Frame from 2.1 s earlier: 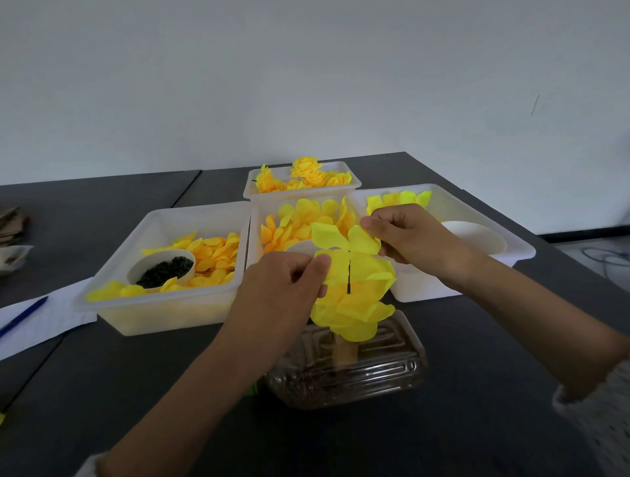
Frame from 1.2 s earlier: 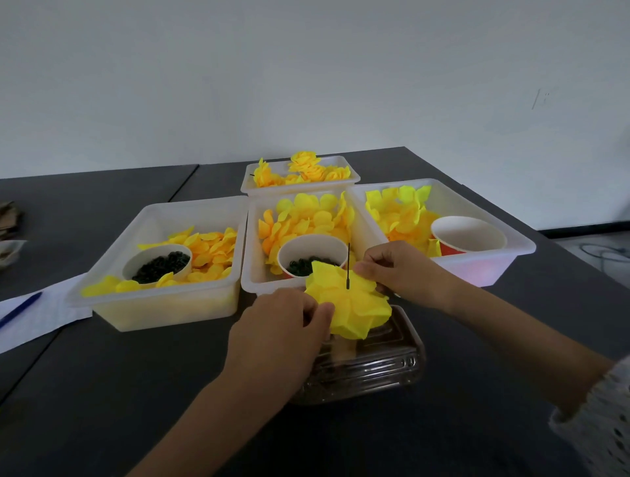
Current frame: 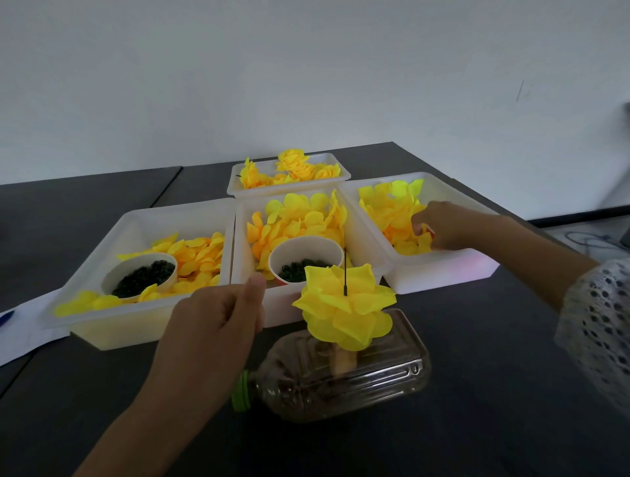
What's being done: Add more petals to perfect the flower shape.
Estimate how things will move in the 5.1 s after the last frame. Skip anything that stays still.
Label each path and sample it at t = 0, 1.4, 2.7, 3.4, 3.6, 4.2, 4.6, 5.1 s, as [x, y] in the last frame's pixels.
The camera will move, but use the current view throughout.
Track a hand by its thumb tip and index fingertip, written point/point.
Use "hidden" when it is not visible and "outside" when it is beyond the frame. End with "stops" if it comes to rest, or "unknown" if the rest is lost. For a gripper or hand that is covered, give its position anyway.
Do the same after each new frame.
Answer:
yellow fabric petal layer: hidden [380, 265] [363, 247] [351, 247] [355, 241] [348, 268] [357, 239] [363, 254]
left hand: [256, 275]/[252, 335] [336, 226]/[349, 287] [330, 231]/[308, 269] [301, 222]/[305, 277] [306, 230]/[307, 274] [312, 256]/[298, 293] [322, 228]/[324, 271] [328, 264]/[323, 294]
right hand: [430, 238]/[417, 235] [464, 291]/[462, 311] [412, 198]/[413, 262] [398, 220]/[405, 263] [405, 221]/[406, 266] [389, 264]/[400, 302] [401, 240]/[401, 283] [409, 222]/[389, 266]

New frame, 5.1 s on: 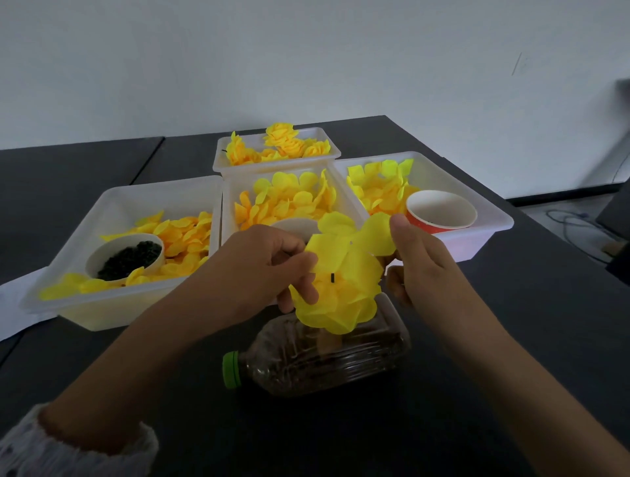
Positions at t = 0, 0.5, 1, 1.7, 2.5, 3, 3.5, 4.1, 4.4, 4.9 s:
yellow fabric petal layer: [350, 244] [345, 257] [337, 257] [328, 230] [329, 275] [330, 283] [332, 280] [331, 281] [331, 281] hidden
left hand: [316, 254]/[311, 283] [310, 252]/[306, 283] [294, 233]/[293, 271] [286, 218]/[291, 256] [292, 252]/[283, 284] [298, 268]/[285, 296] [282, 274]/[273, 324] [303, 303]/[308, 347] [295, 302]/[299, 345] [352, 319]/[357, 272]
right hand: [396, 214]/[375, 255] [382, 230]/[391, 267] [377, 229]/[378, 274] [368, 208]/[380, 255] [361, 259]/[371, 294] [356, 279]/[366, 310] [383, 268]/[392, 311] [380, 270]/[383, 302] [380, 268]/[382, 306] [465, 193]/[449, 197]

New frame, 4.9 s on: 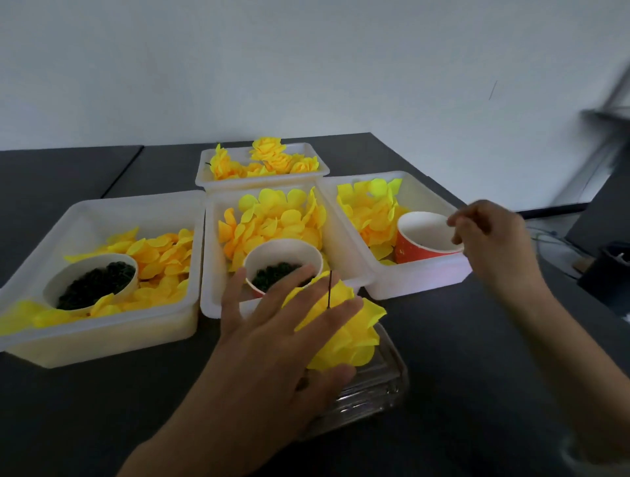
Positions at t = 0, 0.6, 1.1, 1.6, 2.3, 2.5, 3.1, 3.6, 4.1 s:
yellow fabric rose: [340, 325] [340, 325] [340, 325] [340, 325] [340, 325] [340, 325] [340, 325] [340, 325] [319, 346]
green star-shaped calyx: hidden hidden [417, 236] [430, 229] [341, 273] [337, 275] [333, 297] [329, 315] [325, 326]
left hand: [351, 362]/[355, 305] [355, 376]/[353, 311] [355, 378]/[353, 309] [352, 371]/[353, 306] [353, 365]/[351, 305] [352, 364]/[351, 306] [351, 366]/[351, 306] [355, 385]/[359, 317] [218, 323]/[247, 292]
right hand: [462, 219]/[446, 223] [411, 242]/[404, 245] [413, 228]/[432, 234] [417, 212]/[435, 227] [305, 243]/[341, 263] [302, 247]/[340, 270] [310, 308]/[318, 308] [319, 308]/[326, 310] [317, 321]/[321, 323]

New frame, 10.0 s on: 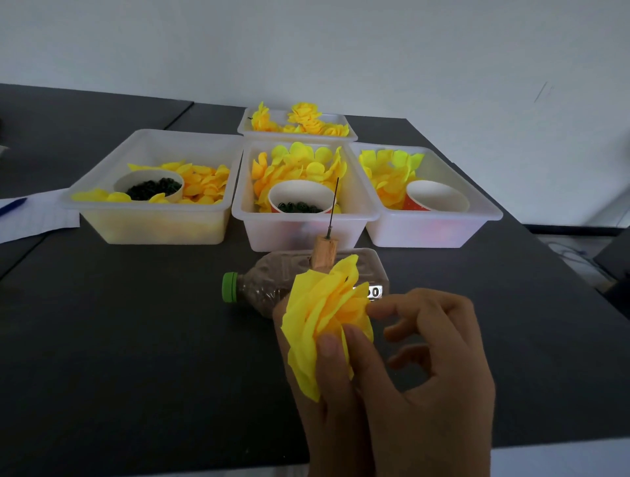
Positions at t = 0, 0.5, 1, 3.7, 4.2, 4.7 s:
yellow fabric rose: hidden hidden hidden [366, 141] [349, 139] [335, 138]

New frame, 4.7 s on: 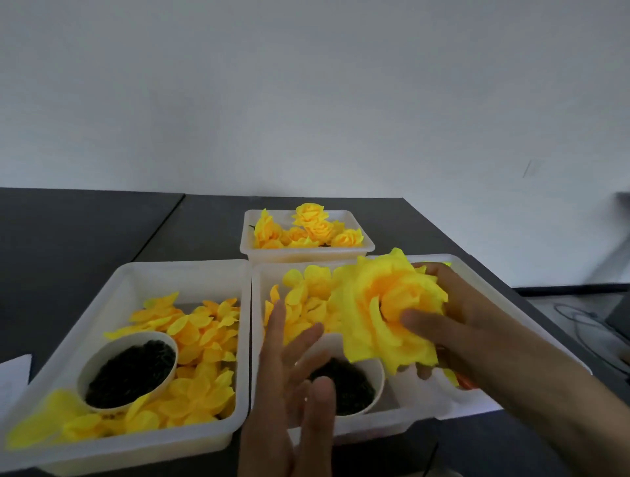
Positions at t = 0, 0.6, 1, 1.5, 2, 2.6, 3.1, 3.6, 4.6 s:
yellow fabric rose: [388, 311] [324, 234] stops
small dark green plastic piece: hidden hidden hidden hidden hidden hidden hidden [445, 437] [441, 452]
left hand: [377, 402]/[299, 289] [217, 380]/[208, 338] [89, 377]/[119, 356] [146, 356]/[143, 345] [159, 344]/[152, 353] [367, 373]/[368, 384] [471, 449]/[459, 445] [457, 432]/[450, 437] [464, 463]/[446, 461]
right hand: [385, 326]/[385, 283] [370, 232]/[386, 231] [510, 425]/[500, 417] [422, 467]/outside [413, 472]/outside [412, 468]/outside stops

